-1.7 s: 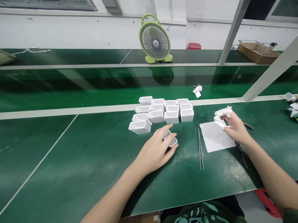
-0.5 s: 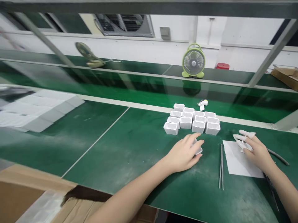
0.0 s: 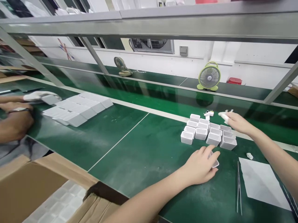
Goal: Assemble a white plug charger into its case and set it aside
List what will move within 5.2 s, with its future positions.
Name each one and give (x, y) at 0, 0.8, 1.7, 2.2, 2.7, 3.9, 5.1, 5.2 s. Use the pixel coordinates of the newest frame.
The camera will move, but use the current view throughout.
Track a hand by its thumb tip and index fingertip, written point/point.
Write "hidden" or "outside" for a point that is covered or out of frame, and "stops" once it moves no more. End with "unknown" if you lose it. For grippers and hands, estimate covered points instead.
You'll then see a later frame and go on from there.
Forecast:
white plastic charger case: (214, 161) (212, 158) (206, 144) (225, 168) (227, 171) (225, 190) stops
charger circuit board with white plug cap: (209, 115) (232, 122) (224, 156) (274, 172) (273, 186) (263, 210) (264, 206) (263, 206)
left hand: (216, 170)/(218, 154) (212, 168)/(211, 148) (212, 151)/(203, 135) (226, 180)/(226, 154) (222, 159)/(233, 172) (226, 170)/(226, 190) (229, 171)/(225, 188) (228, 170)/(225, 187)

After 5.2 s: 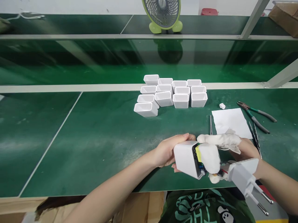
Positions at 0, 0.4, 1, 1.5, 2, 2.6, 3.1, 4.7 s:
white plastic charger case: (188, 159) (188, 161) (188, 161) (188, 165) (190, 176) (196, 136) (197, 137) (191, 139)
charger circuit board with white plug cap: (225, 167) (226, 168) (224, 171) (225, 178) (213, 199) (196, 145) (195, 148) (193, 138)
left hand: (193, 134)/(192, 151) (191, 134)/(195, 152) (192, 134)/(195, 152) (190, 137)/(198, 153) (197, 137)/(200, 156) (194, 139)/(201, 132) (194, 148)/(202, 132) (202, 155)/(193, 134)
right hand: (221, 173)/(210, 141) (221, 173)/(213, 142) (216, 173)/(210, 143) (216, 173)/(209, 149) (209, 177)/(197, 158) (204, 144)/(203, 135) unknown

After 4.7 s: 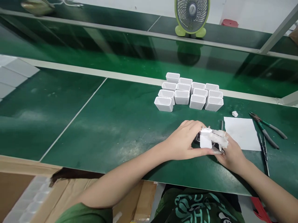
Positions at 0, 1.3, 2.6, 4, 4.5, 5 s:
white plastic charger case: (205, 139) (208, 137) (210, 142) (215, 133) (214, 131) (212, 127)
charger circuit board with white plug cap: (206, 138) (213, 139) (221, 131) (201, 132) (202, 133) (205, 130)
long metal tweezers: (222, 128) (222, 128) (222, 128) (220, 142) (257, 143) (261, 158)
left hand: (215, 155)/(208, 135) (187, 127)/(192, 120) (215, 167)/(213, 126) (200, 160)/(198, 123) (202, 160)/(198, 124) (211, 148)/(207, 122)
right hand: (210, 147)/(207, 136) (215, 150)/(208, 140) (221, 146)/(221, 136) (227, 146)/(215, 150) (257, 135)/(253, 127) (234, 151)/(240, 142)

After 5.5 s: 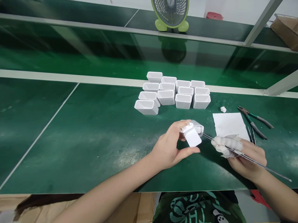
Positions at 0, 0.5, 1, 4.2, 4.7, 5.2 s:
white plastic charger case: (197, 128) (197, 129) (198, 131) (198, 139) (199, 139) (198, 137)
charger circuit board with white plug cap: (191, 134) (194, 137) (195, 139) (185, 147) (186, 146) (183, 134)
long metal tweezers: (244, 156) (241, 153) (242, 152) (248, 178) (249, 169) (249, 162)
left hand: (198, 151)/(193, 125) (201, 156)/(195, 126) (202, 160)/(196, 129) (187, 179)/(186, 132) (189, 177)/(188, 132) (183, 155)/(183, 126)
right hand: (219, 149)/(220, 140) (220, 144)/(215, 139) (218, 147)/(217, 139) (222, 168)/(217, 168) unknown

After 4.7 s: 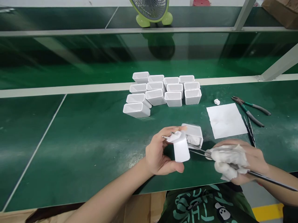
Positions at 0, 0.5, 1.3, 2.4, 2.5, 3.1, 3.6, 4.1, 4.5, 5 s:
white plastic charger case: (193, 136) (190, 134) (191, 138) hidden (228, 51) hidden hidden hidden hidden hidden
charger circuit board with white plug cap: (181, 144) (176, 133) (173, 140) hidden (235, 21) hidden hidden hidden hidden hidden
long metal tweezers: (244, 161) (244, 153) (204, 143) stops
small white wad: (217, 102) (217, 102) (217, 102) (217, 102) (217, 102) (221, 105) (237, 99) (242, 112) (238, 113) (217, 128)
left hand: (181, 177)/(176, 131) (171, 156)/(169, 125) (162, 173)/(163, 132) (173, 124)/(167, 107) (170, 120)/(165, 106) (155, 106)/(150, 96) (159, 107)/(155, 97) (204, 119)/(209, 109) (201, 128)/(208, 122) (199, 125)/(206, 117)

